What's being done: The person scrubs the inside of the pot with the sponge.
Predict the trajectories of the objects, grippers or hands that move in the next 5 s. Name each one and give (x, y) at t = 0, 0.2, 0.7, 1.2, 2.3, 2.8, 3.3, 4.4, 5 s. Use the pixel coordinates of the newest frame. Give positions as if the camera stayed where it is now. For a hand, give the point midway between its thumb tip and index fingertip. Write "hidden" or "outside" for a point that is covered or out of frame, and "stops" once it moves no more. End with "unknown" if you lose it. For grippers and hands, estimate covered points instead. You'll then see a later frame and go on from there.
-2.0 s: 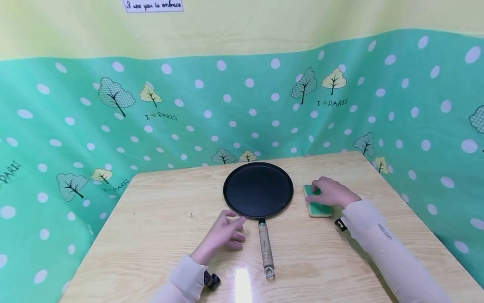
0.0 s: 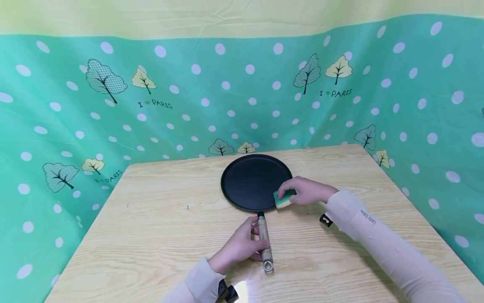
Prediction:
green and yellow sponge: (285, 198) (283, 201) (274, 205) (262, 207) (238, 205) (230, 199) (229, 190) (231, 174) (234, 174)
right hand: (283, 200) (279, 203) (271, 208) (256, 211) (227, 204) (218, 195) (215, 187) (220, 170) (222, 169)

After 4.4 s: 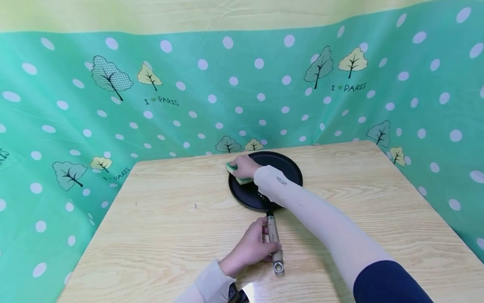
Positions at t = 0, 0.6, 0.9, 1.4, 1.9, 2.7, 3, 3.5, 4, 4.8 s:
green and yellow sponge: (239, 173) (241, 172) (245, 167) (253, 163) (262, 159) (279, 157) (284, 158) (291, 159) (298, 162) (306, 170)
right hand: (227, 168) (230, 168) (235, 165) (246, 165) (255, 161) (270, 163) (275, 163) (282, 167) (291, 168) (300, 179)

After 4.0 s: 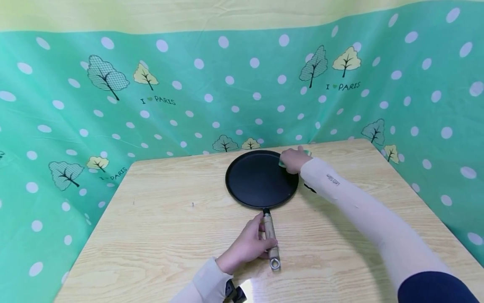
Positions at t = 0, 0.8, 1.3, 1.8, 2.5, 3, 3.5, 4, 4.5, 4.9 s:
green and yellow sponge: (293, 160) (302, 168) (304, 176) (298, 188) (288, 196) (277, 201) (264, 204) (250, 202) (239, 198) (235, 193)
right hand: (287, 167) (296, 177) (295, 186) (292, 191) (284, 199) (272, 205) (256, 208) (240, 205) (226, 197) (222, 191)

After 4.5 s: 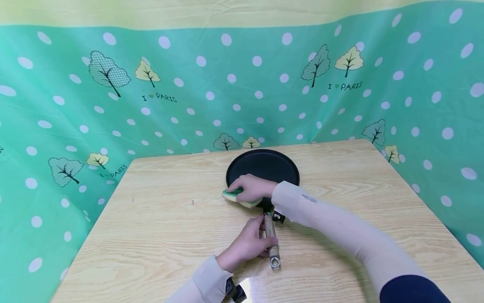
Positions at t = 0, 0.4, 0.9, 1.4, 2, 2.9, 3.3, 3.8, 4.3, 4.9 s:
green and yellow sponge: (240, 197) (237, 192) (234, 185) (233, 181) (234, 171) (239, 165) (249, 158) (269, 155) (285, 155) (296, 159)
right hand: (227, 196) (223, 190) (220, 183) (219, 176) (223, 167) (232, 167) (241, 162) (257, 160) (272, 162) (283, 169)

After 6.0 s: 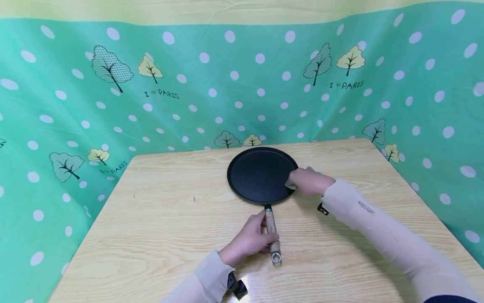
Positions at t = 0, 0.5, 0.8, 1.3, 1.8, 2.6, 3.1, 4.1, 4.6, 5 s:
green and yellow sponge: (299, 183) (283, 194) (274, 195) (261, 194) (249, 190) (241, 179) (240, 170) (254, 157) (267, 156) (278, 160)
right hand: (290, 189) (278, 199) (269, 201) (254, 201) (241, 195) (236, 184) (232, 173) (249, 160) (261, 158) (273, 161)

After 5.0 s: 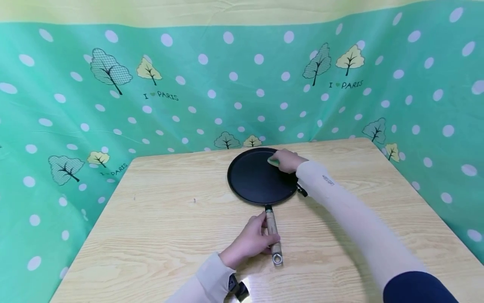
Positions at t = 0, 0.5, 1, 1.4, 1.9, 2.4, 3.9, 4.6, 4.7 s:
green and yellow sponge: (278, 161) (285, 168) (288, 177) (288, 183) (285, 188) (279, 191) (247, 192) (240, 185) (240, 184)
right hand: (273, 161) (281, 168) (283, 177) (283, 184) (279, 196) (273, 201) (239, 195) (236, 189) (235, 187)

